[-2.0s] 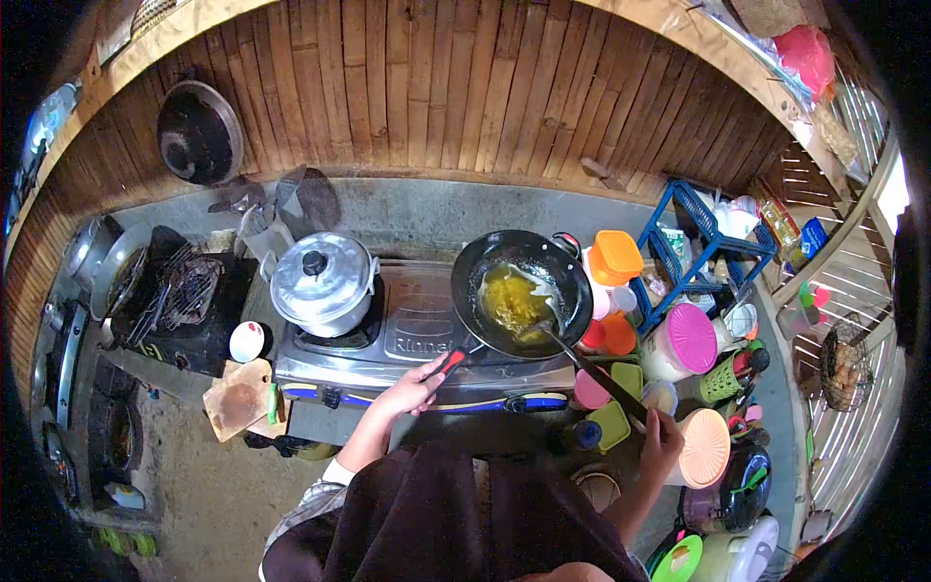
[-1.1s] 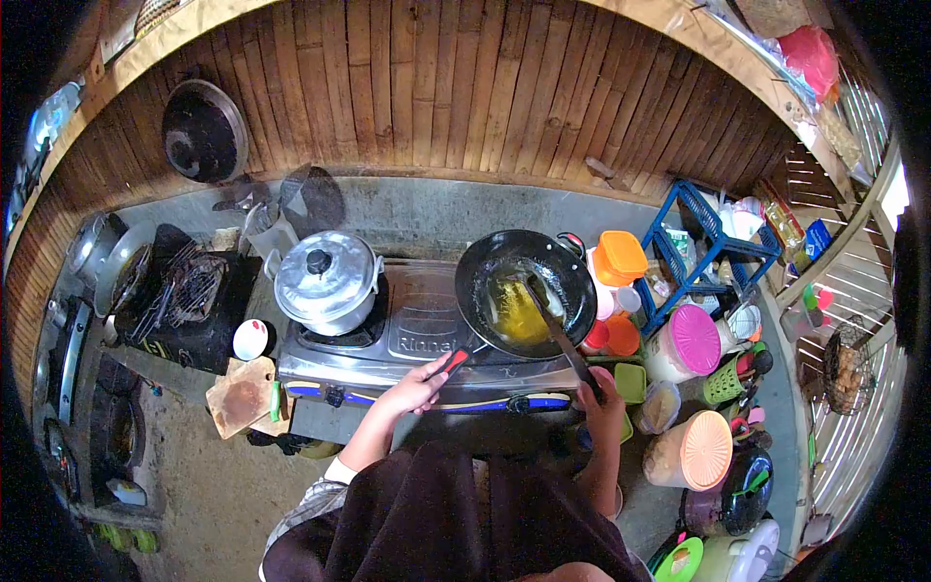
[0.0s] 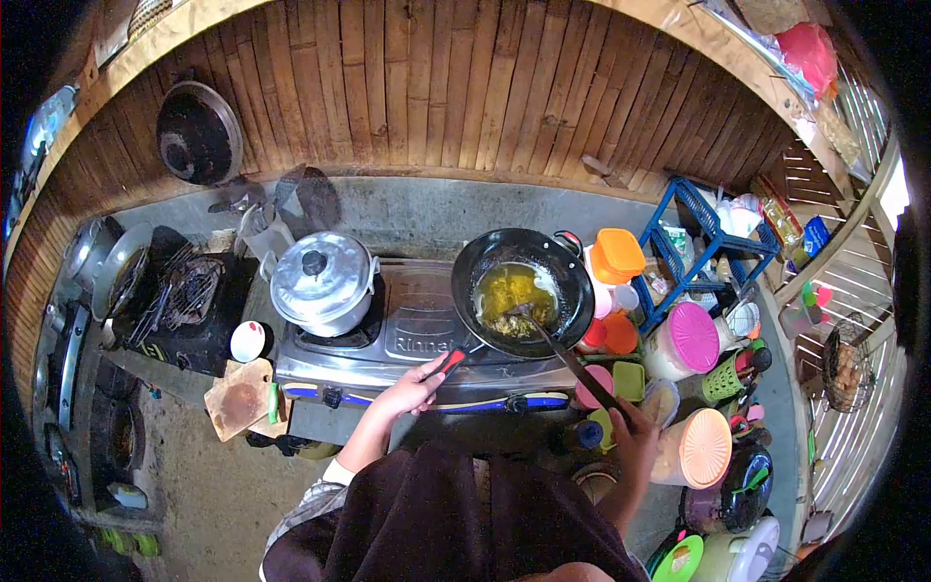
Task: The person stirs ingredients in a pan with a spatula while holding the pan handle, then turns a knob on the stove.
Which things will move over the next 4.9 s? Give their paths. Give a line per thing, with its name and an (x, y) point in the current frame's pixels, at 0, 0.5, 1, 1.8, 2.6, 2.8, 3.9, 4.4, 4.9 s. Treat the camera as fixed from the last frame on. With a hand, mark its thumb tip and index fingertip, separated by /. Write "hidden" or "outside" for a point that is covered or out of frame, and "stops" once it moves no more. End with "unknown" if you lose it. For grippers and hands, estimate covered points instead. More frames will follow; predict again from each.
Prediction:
metal spatula with long dark handle: (569, 359) (550, 324) (571, 346) (595, 385) (599, 386) (598, 385) (556, 329) (583, 357) (596, 384)
right hand: (615, 410)/(620, 396) (588, 370)/(596, 358) (605, 397)/(613, 387) (649, 442)/(657, 429) (653, 441)/(660, 429) (652, 440)/(658, 428) (582, 373)/(588, 360) (621, 408)/(628, 392) (647, 440)/(653, 423)

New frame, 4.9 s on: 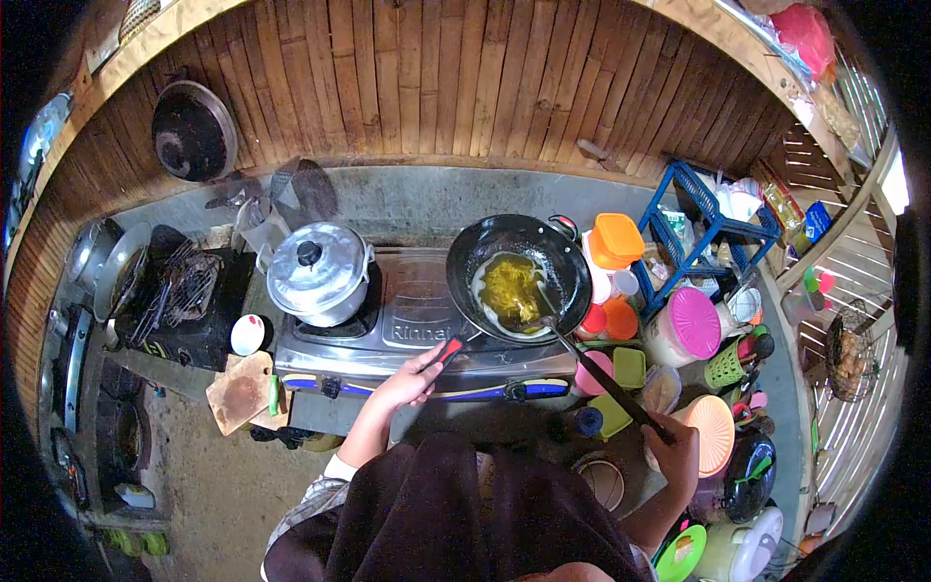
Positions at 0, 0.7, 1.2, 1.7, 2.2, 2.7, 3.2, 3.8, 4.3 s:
metal spatula with long dark handle: (594, 370) (601, 375) (589, 372) (574, 367) (544, 327) (552, 324) (574, 369) (596, 374) (594, 373)
right hand: (646, 427)/(652, 409) (657, 432)/(662, 417) (641, 433)/(648, 417) (620, 423)/(625, 406) (574, 374)/(583, 360) (581, 375)/(587, 361) (619, 424)/(624, 409) (652, 435)/(657, 420) (650, 432)/(654, 418)

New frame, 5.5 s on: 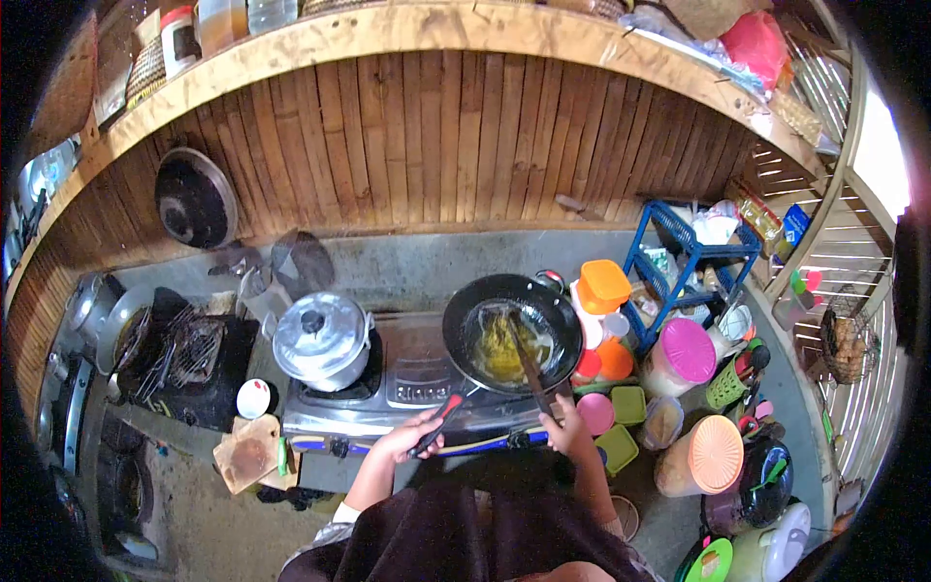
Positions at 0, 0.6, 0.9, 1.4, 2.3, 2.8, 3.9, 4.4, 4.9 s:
metal spatula with long dark handle: (529, 371) (537, 368) (570, 393) (558, 363) (572, 365) (556, 376) (557, 373) (572, 384) (531, 344)
left hand: (439, 417)/(446, 406) (438, 404)/(466, 412) stops
right hand: (542, 414)/(557, 392) (569, 409)/(570, 391) (602, 424)/(600, 407) (589, 392)/(585, 377) (607, 393)/(604, 385) (594, 406)/(590, 391) (596, 403)/(591, 388) (609, 415)/(606, 397) (559, 376)/(556, 360)

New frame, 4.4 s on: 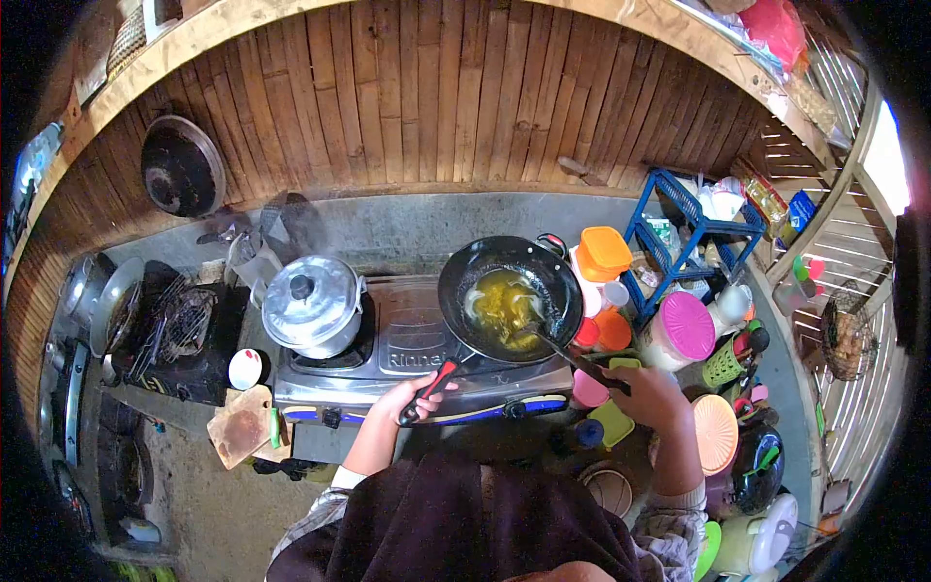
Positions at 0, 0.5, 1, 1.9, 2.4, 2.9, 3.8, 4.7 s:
metal spatula with long dark handle: (573, 356) (531, 311) (555, 331) (556, 353) (525, 315) (555, 355) (558, 352) (579, 362)
right hand: (611, 391)/(608, 371) (559, 347)/(556, 329) (584, 364)/(581, 347) (589, 385)/(587, 368) (553, 359)/(553, 339) (587, 389)/(587, 372) (591, 388)/(589, 369) (614, 395)/(611, 381)

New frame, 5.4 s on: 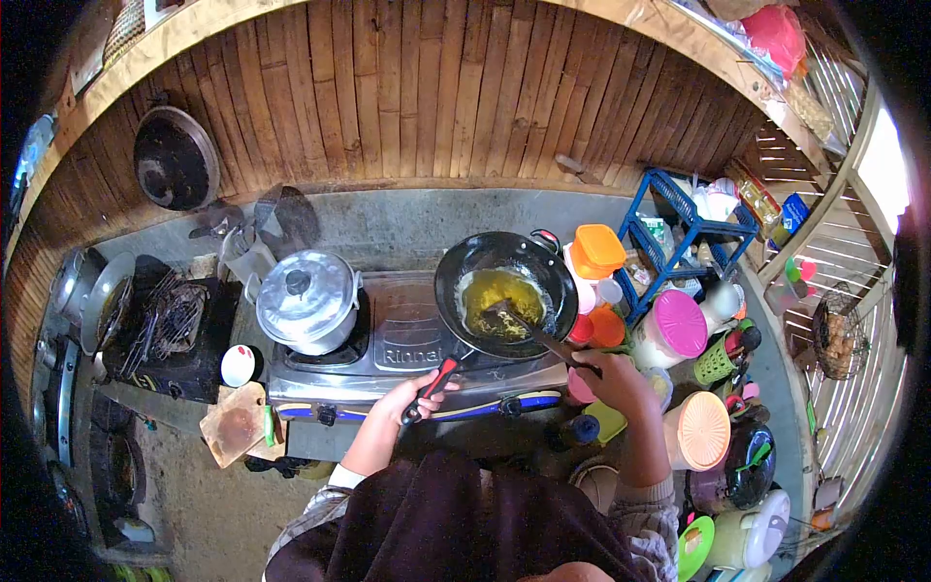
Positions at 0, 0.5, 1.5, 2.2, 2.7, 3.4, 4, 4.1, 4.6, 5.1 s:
metal spatula with long dark handle: (543, 338) (533, 318) (577, 355) (533, 322) (569, 362) (554, 343) (549, 327) (557, 334) (581, 365) (551, 345)
right hand: (580, 368)/(579, 354) (555, 347)/(556, 333) (614, 388)/(611, 373) (561, 354)/(561, 341) (610, 393)/(606, 379) (592, 378)/(588, 360) (572, 359)/(574, 344) (581, 364)/(582, 349) (622, 399)/(620, 385) (586, 380)/(583, 366)

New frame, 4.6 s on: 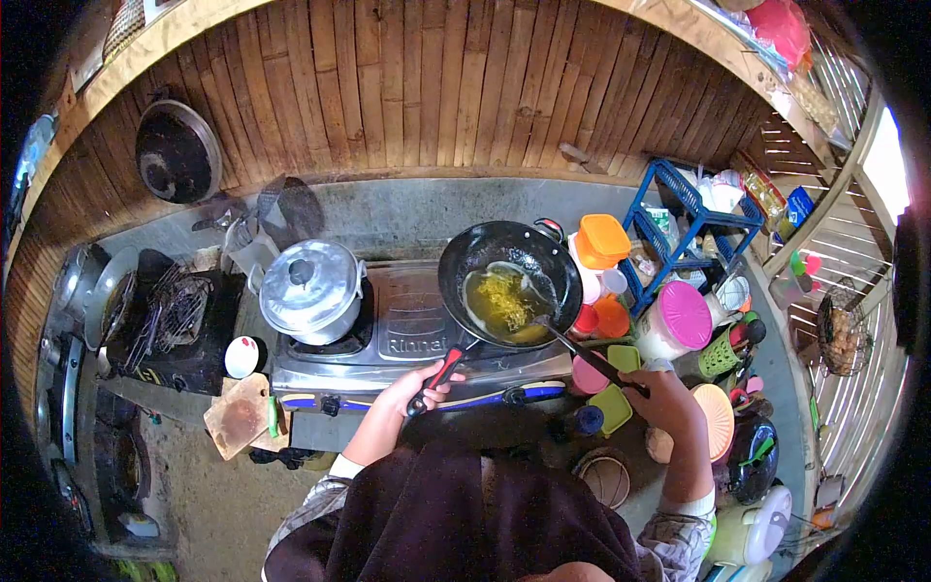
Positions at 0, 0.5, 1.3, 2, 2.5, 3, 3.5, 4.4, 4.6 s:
metal spatula with long dark handle: (586, 355) (556, 334) (552, 323) (580, 357) (535, 327) (540, 301) (571, 337) (545, 305) (555, 317)
right hand: (627, 390)/(625, 375) (591, 370)/(588, 356) (583, 355)/(582, 343) (623, 395)/(621, 377) (573, 362)/(570, 348) (565, 337)/(566, 322) (601, 379)/(604, 359) (567, 340)/(568, 322) (579, 348)/(579, 330)

